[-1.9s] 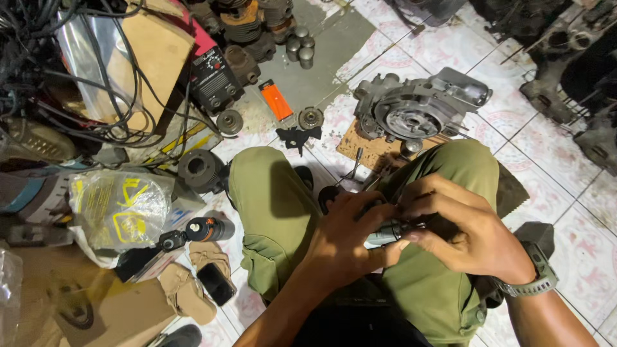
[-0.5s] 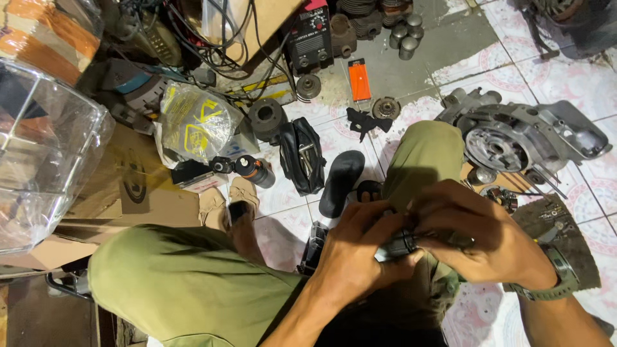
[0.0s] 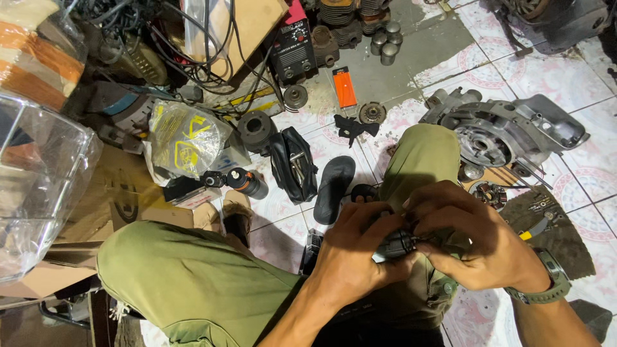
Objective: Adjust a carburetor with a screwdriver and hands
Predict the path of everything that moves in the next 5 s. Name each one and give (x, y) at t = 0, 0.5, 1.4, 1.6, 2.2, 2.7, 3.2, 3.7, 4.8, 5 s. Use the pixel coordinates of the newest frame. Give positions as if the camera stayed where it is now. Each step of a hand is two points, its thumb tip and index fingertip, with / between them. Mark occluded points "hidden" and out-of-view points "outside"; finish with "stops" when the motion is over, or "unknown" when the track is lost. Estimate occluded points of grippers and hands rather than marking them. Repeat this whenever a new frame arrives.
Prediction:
grey metal carburetor: (395, 244) (392, 242) (411, 267) (411, 276) (423, 289) (434, 269) (432, 272) (446, 251) (479, 205) (489, 210)
left hand: (411, 254)/(403, 220) (413, 257)/(402, 216) (432, 279)/(424, 243) (433, 286)/(425, 251) (440, 304)/(443, 266) (450, 290)/(460, 259) (445, 294)/(458, 261) (448, 272)/(463, 239) (479, 225)/(490, 202) (486, 229)/(500, 210)
right hand: (422, 250)/(418, 232) (420, 245)/(416, 228) (442, 271)/(442, 257) (444, 286)/(442, 260) (450, 298)/(453, 269) (465, 294)/(466, 271) (465, 299)/(459, 286) (481, 273)/(480, 256) (506, 212)/(503, 206) (514, 219)/(513, 213)

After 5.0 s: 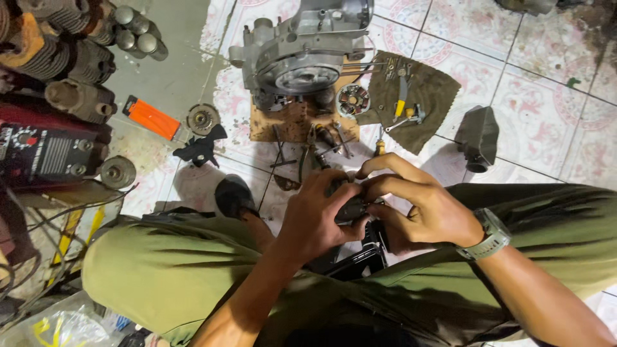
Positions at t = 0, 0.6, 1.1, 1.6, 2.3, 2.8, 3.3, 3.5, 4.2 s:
grey metal carburetor: (350, 205) (373, 190) (365, 192) (362, 196) (361, 198) stops
left hand: (363, 214)/(358, 190) (392, 203)/(386, 177) (385, 201)/(380, 178) (381, 208)/(376, 184) (382, 209)/(371, 188) (379, 209)/(371, 188) (380, 212)/(373, 189) stops
right hand: (372, 206)/(368, 198) (396, 197)/(394, 190) (388, 198)/(384, 192) (383, 200)/(382, 197) (379, 201)/(375, 199) stops

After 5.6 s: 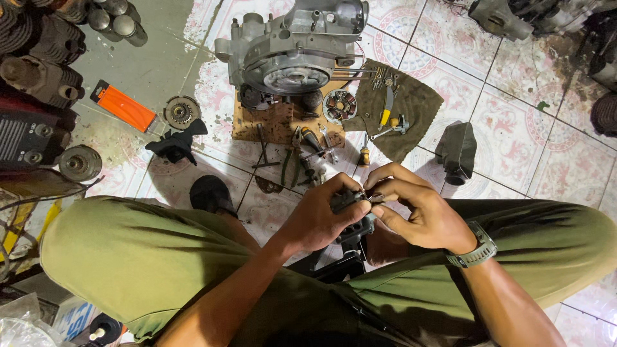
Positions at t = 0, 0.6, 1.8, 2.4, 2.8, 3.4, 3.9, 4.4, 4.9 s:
grey metal carburetor: (351, 210) (348, 206) (349, 212) (332, 223) (297, 195) (280, 165) (278, 164) (317, 186) (313, 185)
yellow and black screwdriver: (364, 155) (364, 155) (364, 155) (364, 155) (364, 155) (361, 156) (365, 152) (428, 100) (408, 138)
left hand: (365, 206)/(359, 197) (364, 209)/(357, 197) (369, 218)/(362, 196) (357, 241)/(339, 193) (324, 212)/(291, 174) (293, 168)/(269, 145) (296, 175)/(271, 149) (334, 203)/(321, 162) (330, 202)/(315, 164)
right hand: (374, 210)/(372, 204) (369, 209)/(367, 206) (371, 214)/(368, 209) (410, 179)/(405, 162) (409, 148)/(402, 139) (360, 162)/(361, 156) (355, 159)/(362, 155) (427, 113)/(427, 92) (395, 151)/(398, 123)

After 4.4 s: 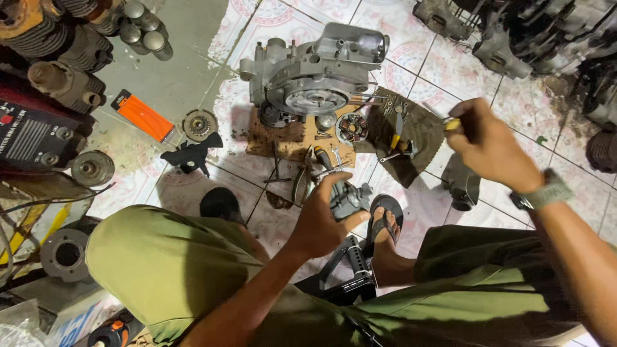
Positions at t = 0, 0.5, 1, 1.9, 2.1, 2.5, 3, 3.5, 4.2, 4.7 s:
yellow and black screwdriver: (453, 124) (441, 157) (435, 169) (410, 199) (410, 198) (406, 196) (402, 189) (392, 185) stops
left hand: (365, 216)/(351, 176) (362, 214)/(349, 177) (357, 211)/(340, 174) (370, 220)/(360, 190) (374, 222)/(360, 191) (372, 218)/(359, 191) (365, 215)/(352, 187) (361, 214)/(347, 191) stops
right hand: (454, 136)/(453, 117) (429, 169)/(434, 142) (425, 179)/(424, 169) (408, 210)/(404, 194) (408, 210)/(409, 197) (405, 207)/(403, 194) (400, 197)/(400, 186) (389, 194)/(391, 184) (389, 196)/(391, 186) (396, 206)/(392, 186)

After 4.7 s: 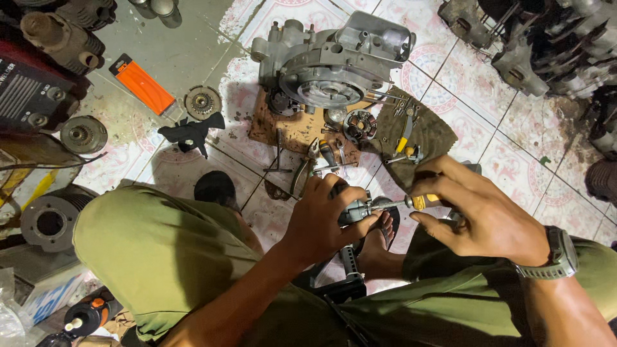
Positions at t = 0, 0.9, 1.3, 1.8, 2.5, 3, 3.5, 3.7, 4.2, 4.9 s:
right hand: (414, 219)/(413, 198) (424, 216)/(420, 192) (425, 216)/(422, 194) (420, 223)/(416, 199) (416, 223)/(413, 201) (413, 227)/(411, 191) (413, 217)/(412, 199) (412, 224)/(410, 201) (409, 231)/(408, 194) (412, 225)/(411, 199)

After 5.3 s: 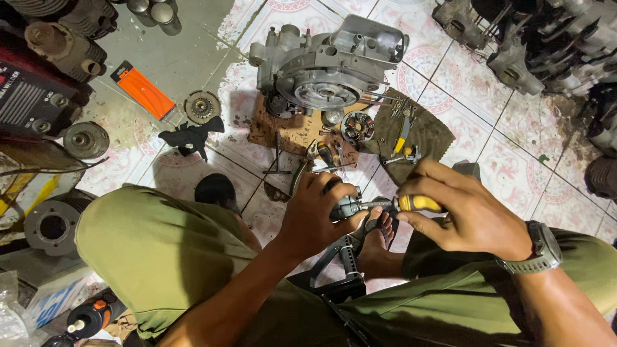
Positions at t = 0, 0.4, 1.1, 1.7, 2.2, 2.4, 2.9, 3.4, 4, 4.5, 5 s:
right hand: (402, 217)/(404, 202) (418, 192)/(404, 201) (401, 216)/(420, 210) (394, 217)/(405, 199) (396, 220)/(401, 194) (400, 218)/(409, 206) (399, 219)/(413, 206) (397, 227)/(395, 195) (397, 223)/(404, 205) (400, 226)/(407, 201) (398, 228)/(402, 201)

